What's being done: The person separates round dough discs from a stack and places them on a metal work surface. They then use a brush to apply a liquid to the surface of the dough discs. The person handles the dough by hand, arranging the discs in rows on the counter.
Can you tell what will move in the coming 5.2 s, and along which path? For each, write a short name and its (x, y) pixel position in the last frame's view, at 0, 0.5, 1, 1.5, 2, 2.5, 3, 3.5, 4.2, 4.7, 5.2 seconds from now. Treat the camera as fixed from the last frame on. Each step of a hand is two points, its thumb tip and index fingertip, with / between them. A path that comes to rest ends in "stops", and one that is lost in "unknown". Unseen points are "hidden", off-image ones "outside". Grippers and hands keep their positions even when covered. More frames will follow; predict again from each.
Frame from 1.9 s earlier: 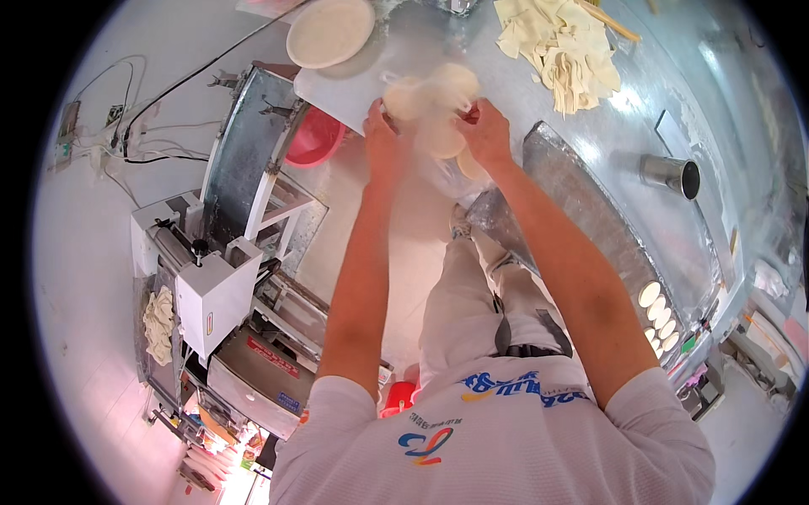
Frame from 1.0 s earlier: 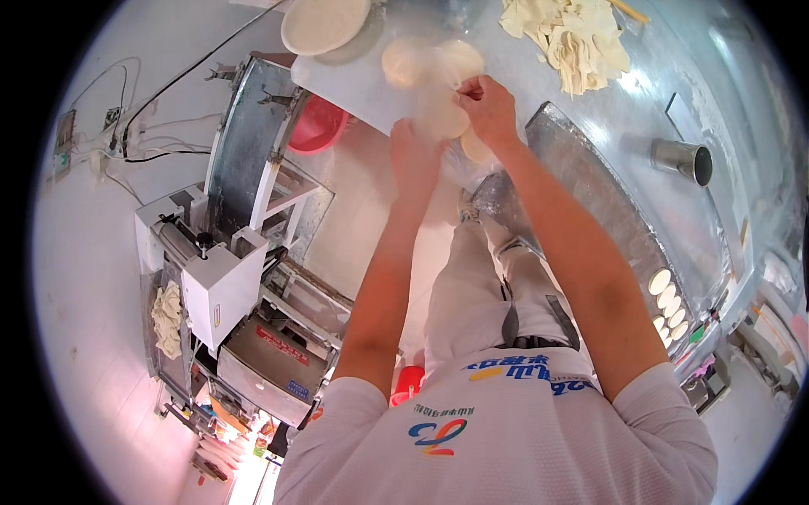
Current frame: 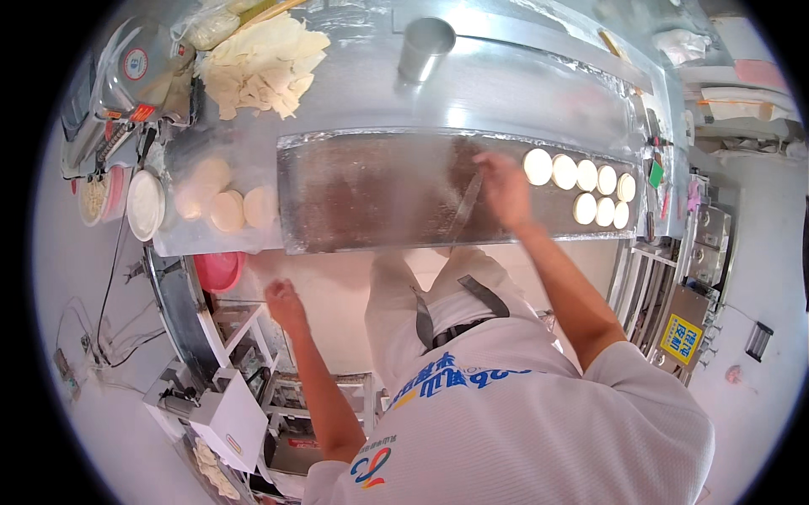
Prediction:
stack of round dough discs: (537, 167) (525, 177) (500, 246) (543, 228) (572, 240) (561, 244) (535, 211) (514, 186) (416, 188) (383, 200) (402, 195)
left hand: (285, 281)/(279, 283) (481, 262)/(478, 260) (500, 244)/(499, 239) (561, 225)/(548, 219) (596, 242)/(586, 229) (579, 237)/(572, 228) (538, 211)/(520, 204) (471, 159)/(518, 162) (370, 173)/(418, 161) (346, 178)/(390, 168) (338, 177)/(389, 162)
right hand: (487, 170)/(479, 160) (536, 168)/(528, 155) (515, 237)/(509, 223) (559, 189)/(527, 201) (573, 182)/(536, 196) (562, 180)/(531, 198) (563, 172)/(532, 187) (537, 190)/(524, 180) (423, 177)/(427, 177) (381, 191)/(383, 181) (389, 190)/(390, 181)

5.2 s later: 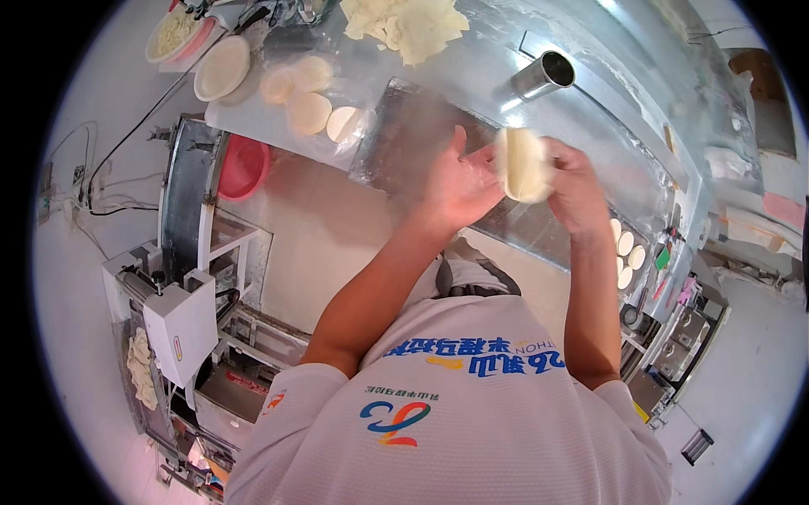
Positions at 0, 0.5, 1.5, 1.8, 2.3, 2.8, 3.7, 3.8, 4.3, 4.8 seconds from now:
stack of round dough discs: (523, 164) (526, 166) (525, 229) (522, 226) (500, 197) (521, 176) (478, 170) (495, 191) (477, 182) (451, 170)
left hand: (459, 130)/(516, 138) (497, 155)/(526, 152) (520, 231)/(517, 218) (528, 217)/(526, 211) (488, 162)/(490, 175) (490, 175)/(508, 191) (488, 164)/(496, 159) (489, 169)/(503, 168) (484, 173)/(492, 173) (463, 164)/(465, 161)
right hand: (527, 153)/(516, 150) (540, 160)/(533, 161) (540, 202)/(539, 198) (561, 186)/(560, 174) (508, 192)/(495, 184) (536, 173)/(532, 167) (534, 146)/(488, 148) (525, 147)/(474, 149) (507, 147)/(453, 148) (492, 141)/(440, 152)

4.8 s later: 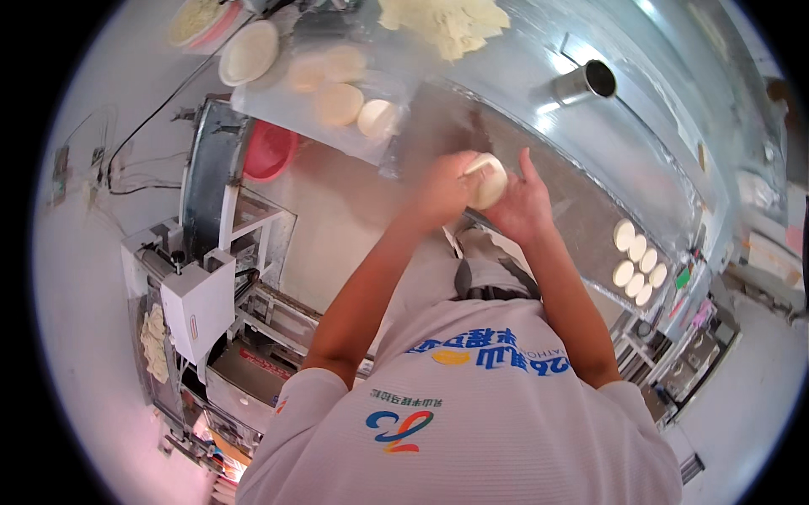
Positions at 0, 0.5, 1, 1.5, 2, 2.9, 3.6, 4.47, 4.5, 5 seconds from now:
stack of round dough discs: (484, 181) (375, 117) stops
stack of round dough discs: (624, 235) (624, 235) (624, 235) (624, 235) (624, 235) (566, 269) (634, 277) (615, 279) (614, 271) (597, 268)
left hand: (497, 175)/(498, 170) (359, 106)/(370, 107) (372, 123)/(376, 135) (377, 130)/(369, 147) (403, 220)/(405, 233) (550, 266)/(551, 260) (630, 277)/(624, 266) (625, 266)/(617, 253) (621, 262)/(613, 248) (597, 261)/(593, 246)
right hand: (527, 150)/(473, 156) (390, 105)/(388, 99) (380, 108)/(380, 103) (389, 101)/(388, 93) (610, 225)/(612, 214) (571, 264)/(572, 256) (648, 259)/(629, 249) (637, 239)/(613, 226) (636, 238)/(610, 223) (620, 224)/(591, 211)

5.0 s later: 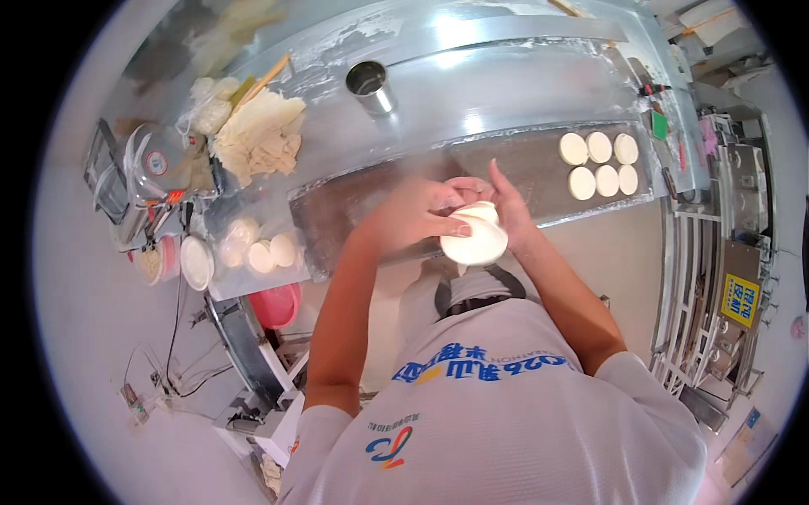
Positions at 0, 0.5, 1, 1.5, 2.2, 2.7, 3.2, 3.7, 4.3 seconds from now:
stack of round dough discs: (474, 235) (475, 191) (492, 161) (509, 174) (491, 187) (496, 168) (498, 172) (494, 196) (516, 192)
left hand: (464, 232)/(459, 218) (420, 181)/(432, 188) (451, 207)/(460, 212) (474, 214)/(483, 221) (480, 176)/(505, 165) (437, 174)/(483, 169) (459, 170)/(504, 154) (496, 189)/(490, 174) (420, 172)/(466, 180)
right hand: (492, 164)/(448, 185) (498, 180)/(482, 171) (500, 154)/(495, 152) (513, 174)/(510, 168) (506, 174)/(501, 172) (510, 163)/(500, 159) (509, 163)/(507, 172) (510, 177)/(495, 172) (525, 177)/(512, 167)

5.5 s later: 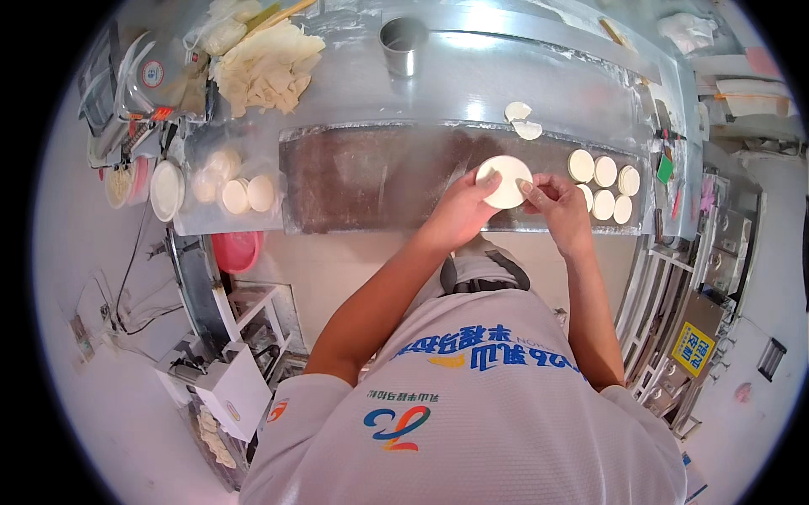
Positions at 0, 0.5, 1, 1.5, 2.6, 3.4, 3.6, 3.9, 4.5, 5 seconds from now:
stack of round dough discs: (503, 182) (492, 210) (509, 170) (477, 190) (502, 224) (504, 224) (503, 225) (496, 228) stops
single thin dough disc: hidden hidden hidden hidden hidden hidden hidden hidden (541, 159) (517, 133)
left hand: (488, 162)/(512, 167) (500, 207)/(484, 177) (445, 168)/(474, 188) (459, 183)/(485, 169) (500, 233)/(509, 206) (500, 238)/(510, 207) (498, 241)/(508, 207) (494, 245)/(503, 211) (486, 243)/(496, 208) (490, 244)/(497, 214)
right hand: (530, 181)/(529, 183) (502, 198)/(495, 182) (511, 155)/(512, 150) (495, 184)/(504, 166) (520, 223)/(532, 208) (522, 224)/(525, 203) (519, 226)/(521, 206) (516, 228)/(519, 214) (572, 176)/(588, 158) (514, 236)/(523, 210)

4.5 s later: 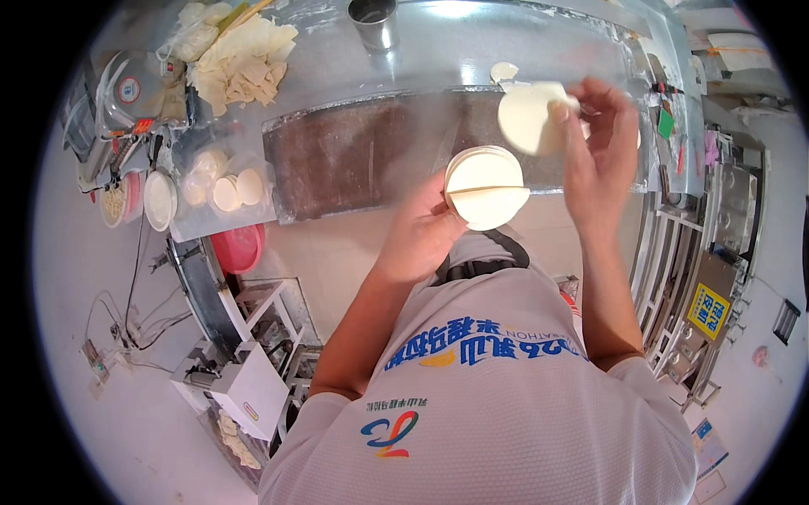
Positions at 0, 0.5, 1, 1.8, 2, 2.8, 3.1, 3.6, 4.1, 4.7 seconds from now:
stack of round dough discs: (487, 187) (481, 187) (486, 187) (444, 194) (450, 190) (383, 188) (314, 205) (252, 189) stops
single thin dough disc: (533, 117) (504, 94) stops
left hand: (477, 203)/(486, 165) (482, 204)/(486, 171) (483, 208)/(487, 173) (439, 195)/(437, 184) (445, 191)/(444, 175) (358, 189)/(377, 171) (294, 206)/(313, 203) (248, 193)/(266, 199) (260, 195)/(274, 209) (259, 197)/(272, 205)
right hand: (563, 120)/(578, 99) (507, 191)/(513, 161) (512, 205)/(517, 186) (465, 185)/(452, 168) (469, 170)/(466, 163) (381, 159)/(384, 145) (308, 187)/(310, 181) (245, 178)/(246, 174) (249, 174)/(249, 172) (251, 183)/(246, 177)

